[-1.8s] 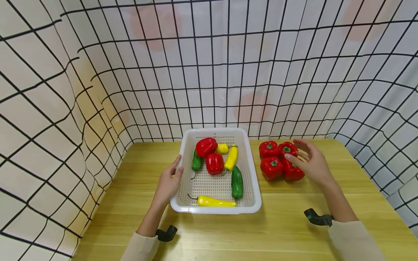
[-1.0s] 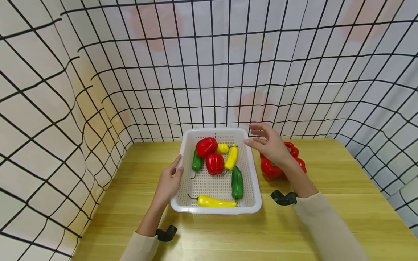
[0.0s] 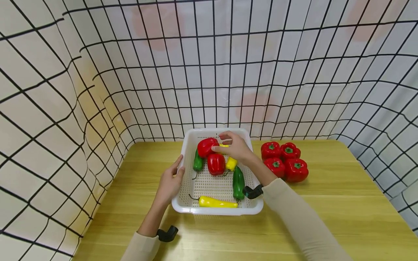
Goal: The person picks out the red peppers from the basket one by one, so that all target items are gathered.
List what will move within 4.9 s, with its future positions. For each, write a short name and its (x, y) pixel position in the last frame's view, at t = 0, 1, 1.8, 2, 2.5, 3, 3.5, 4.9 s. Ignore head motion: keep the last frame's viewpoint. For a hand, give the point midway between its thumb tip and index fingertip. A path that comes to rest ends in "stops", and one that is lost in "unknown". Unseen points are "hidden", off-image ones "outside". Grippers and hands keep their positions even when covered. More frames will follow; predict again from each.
red bell pepper: (216, 164) (216, 165) (215, 171) (215, 171) (213, 168) (219, 164) (236, 162) (285, 179)
right hand: (219, 142) (219, 158) (217, 168) (215, 167) (212, 167) (219, 163) (235, 159) (283, 177)

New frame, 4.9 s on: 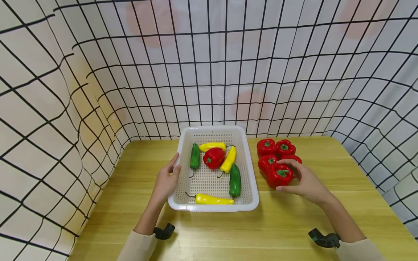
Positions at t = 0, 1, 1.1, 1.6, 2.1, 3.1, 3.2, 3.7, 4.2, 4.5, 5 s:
red bell pepper: (280, 175) (272, 187) (272, 187) (268, 190) stops
right hand: (279, 174) (273, 185) (273, 185) (280, 175) (284, 163) (237, 145) (232, 144) (217, 146) (213, 143) (211, 150) (212, 157)

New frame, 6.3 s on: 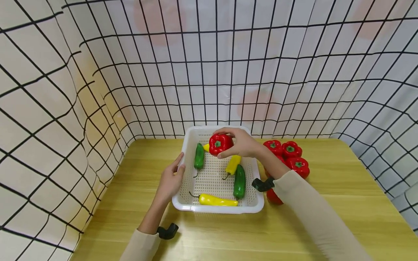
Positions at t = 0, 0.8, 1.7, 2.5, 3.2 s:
red bell pepper: (221, 144) (247, 147) (293, 164) (310, 187) (306, 189)
right hand: (219, 145) (246, 145) (292, 162) (309, 182) (307, 185)

